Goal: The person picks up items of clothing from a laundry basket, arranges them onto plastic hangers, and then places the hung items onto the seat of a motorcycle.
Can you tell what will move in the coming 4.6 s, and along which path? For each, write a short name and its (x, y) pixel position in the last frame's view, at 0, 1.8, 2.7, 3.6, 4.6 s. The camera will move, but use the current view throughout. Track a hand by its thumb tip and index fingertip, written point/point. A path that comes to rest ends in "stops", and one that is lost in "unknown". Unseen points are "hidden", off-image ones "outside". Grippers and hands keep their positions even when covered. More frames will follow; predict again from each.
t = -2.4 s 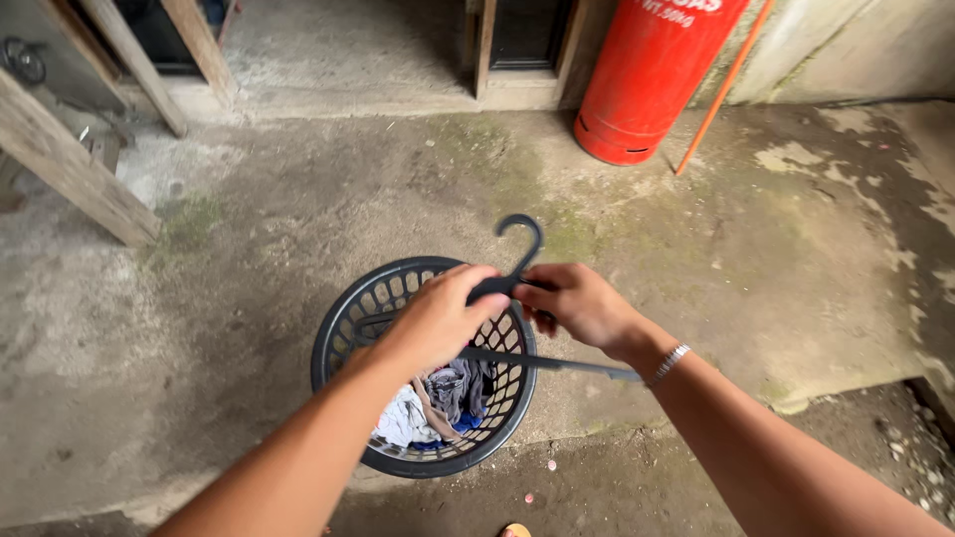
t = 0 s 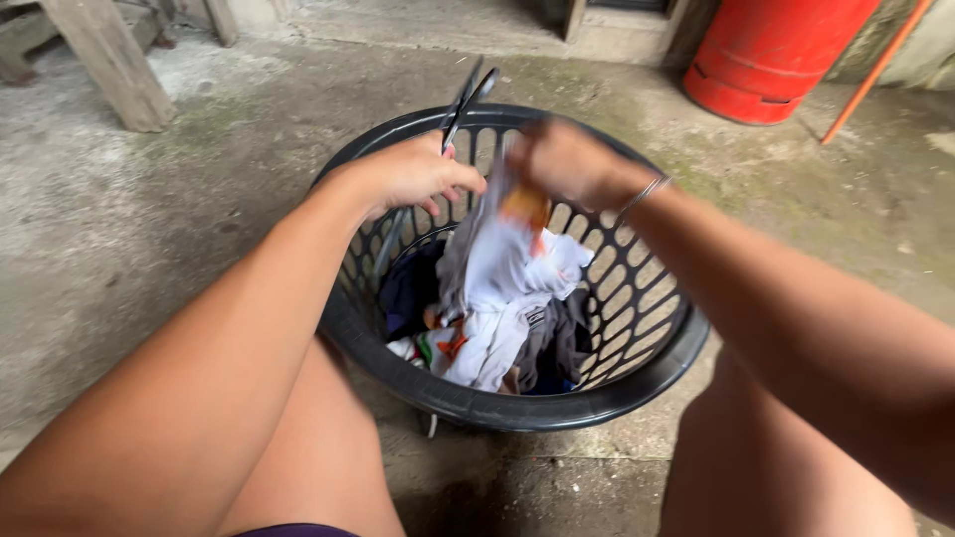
black plastic hanger: (452, 127) outside outside (451, 26) (409, 40)
white shorts with orange side panels: (504, 268) (642, 93) (601, 172) (537, 192) (599, 127)
left hand: (485, 182)/(462, 178) outside outside (387, 53)/(419, 52) outside
right hand: (522, 181)/(512, 171) outside (805, 104)/(779, 95) (726, 108)/(739, 115) (714, 78)/(705, 84)

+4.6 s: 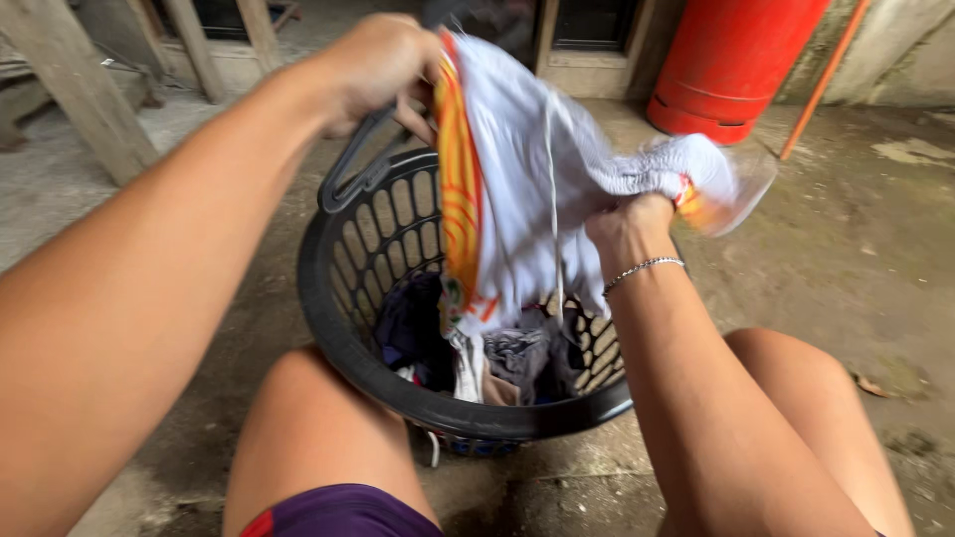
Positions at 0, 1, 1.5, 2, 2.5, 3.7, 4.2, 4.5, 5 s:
black plastic hanger: (373, 134) outside (675, 4) (607, 8) (527, 44) outside outside outside outside
white shorts with orange side panels: (530, 186) (546, 141) (605, 157) (579, 222) (489, 238) (546, 232) (484, 175) (527, 218) (565, 231)
left hand: (445, 79)/(463, 95) outside (585, 16)/(554, 34) (548, 29)/(500, 54) (461, 76)/(401, 97) (475, 24)/(460, 53) (461, 32)/(444, 62) (451, 44)/(435, 74) (448, 68)/(411, 4)
right hand: (632, 136)/(628, 140) (560, 37)/(547, 35) outside (490, 141)/(480, 153) unknown

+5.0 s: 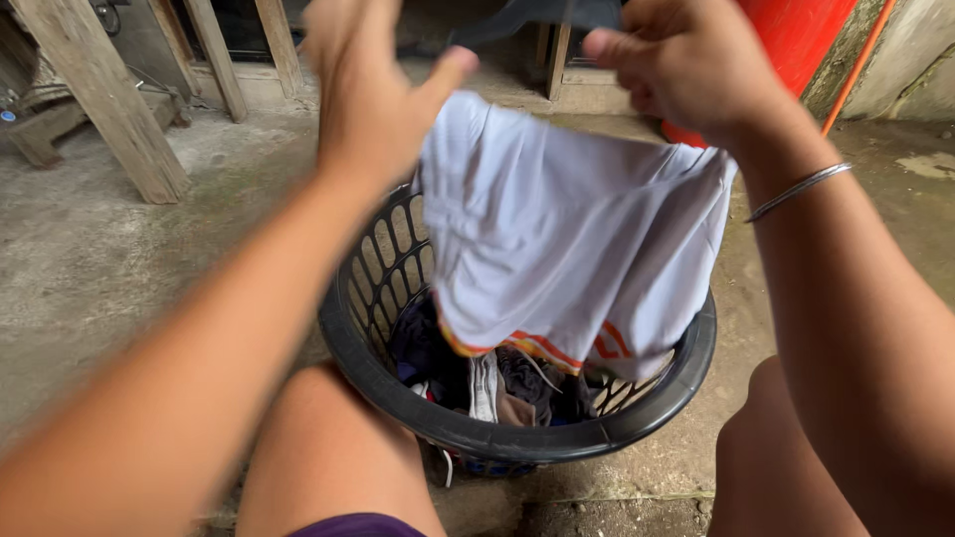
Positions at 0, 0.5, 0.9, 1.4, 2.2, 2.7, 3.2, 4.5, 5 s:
black plastic hanger: (537, 12) (697, 69) (607, 10) (603, 27) (577, 62) (596, 55) (588, 33) (535, 24) (369, 25)
white shorts with orange side panels: (567, 239) (581, 211) (589, 233) (587, 235) (577, 248) (583, 248) (564, 246) (508, 225) (558, 172)
left hand: (457, 75)/(423, 13) (475, 192)/(473, 167) (482, 206)/(482, 212) (454, 119)/(480, 131) (472, 122)/(480, 125) (433, 132)/(409, 89) (519, 113)/(504, 138) (465, 110)/(449, 124) (415, 68)/(423, 53)
right hand: (590, 45)/(619, 73) (642, 6)/(660, 20) (642, 44)/(679, 75) (630, 64)/(662, 95) (601, 93)/(636, 119) (640, 89)/(666, 118) (657, 53)/(667, 81) (614, 84)/(619, 81) (704, 11)/(713, 28)

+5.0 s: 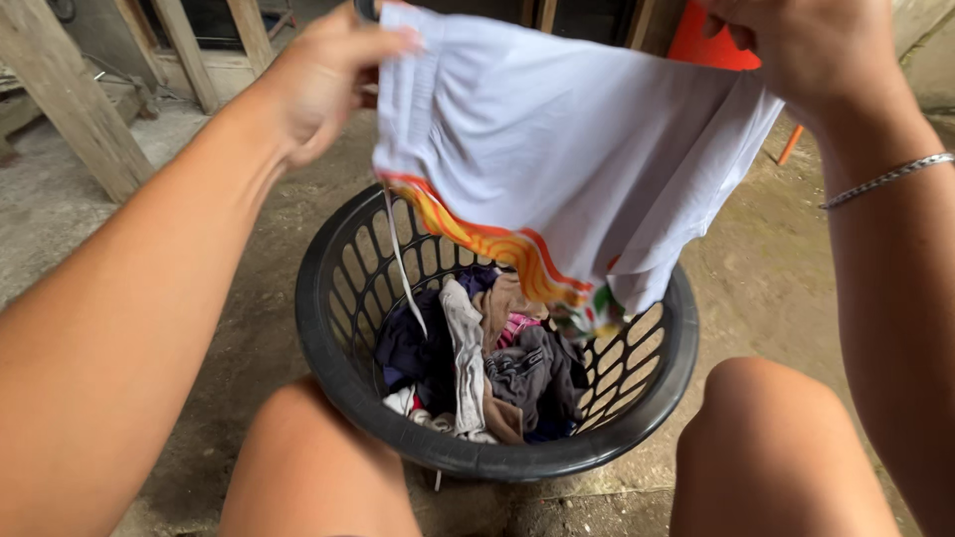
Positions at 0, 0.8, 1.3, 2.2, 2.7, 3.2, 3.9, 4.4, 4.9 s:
black plastic hanger: (366, 9) outside hidden hidden hidden hidden hidden hidden hidden
white shorts with orange side panels: (560, 164) (951, 65) outside hidden hidden hidden hidden hidden hidden
left hand: (413, 56)/(422, 39) outside outside unknown
right hand: outside/(725, 13) outside unknown

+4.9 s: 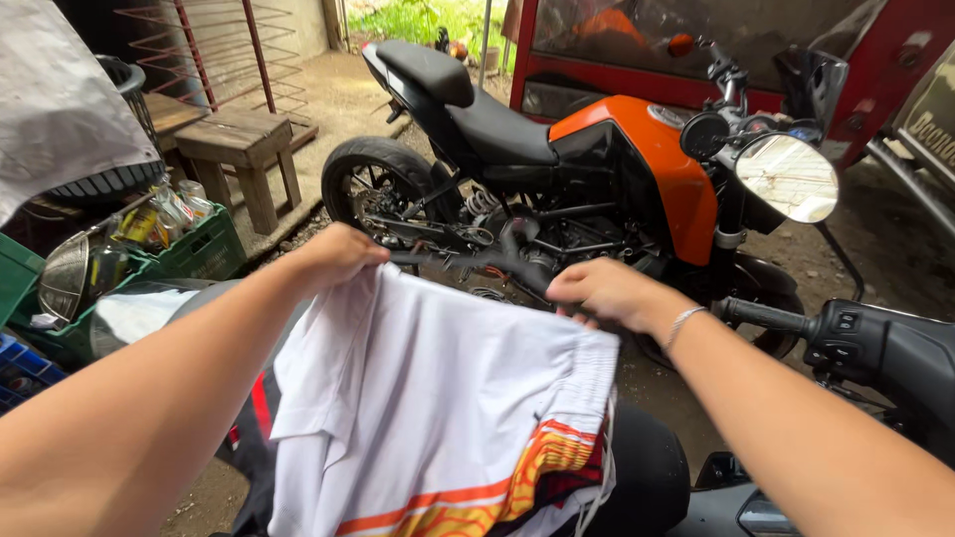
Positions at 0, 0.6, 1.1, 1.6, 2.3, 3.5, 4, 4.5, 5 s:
black plastic hanger: (504, 260) (478, 286) hidden hidden hidden hidden hidden hidden hidden
left hand: (385, 256)/(380, 264) (441, 310)/(432, 280) (366, 355)/(350, 320) outside unknown
right hand: (552, 293)/(549, 302) (499, 303)/(502, 287) (465, 334)/(462, 321) outside unknown

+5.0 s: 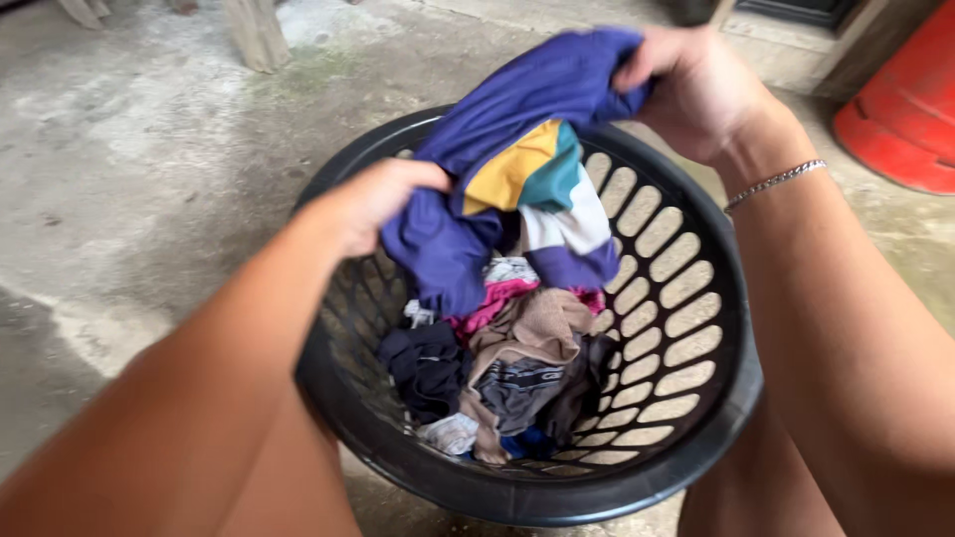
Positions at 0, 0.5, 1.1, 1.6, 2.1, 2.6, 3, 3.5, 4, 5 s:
purple shorts with striped leg: (507, 164) (603, 326) (598, 277) (596, 263) hidden hidden hidden hidden hidden hidden
left hand: (448, 196)/(447, 201) (512, 266)/(528, 233) (494, 222)/(490, 217) (440, 152)/(442, 156) outside/(443, 18) unknown
right hand: (618, 86)/(592, 81) (523, 261)/(504, 222) (583, 192)/(578, 194) (629, 234)/(634, 214) (830, 45)/(831, 36) unknown

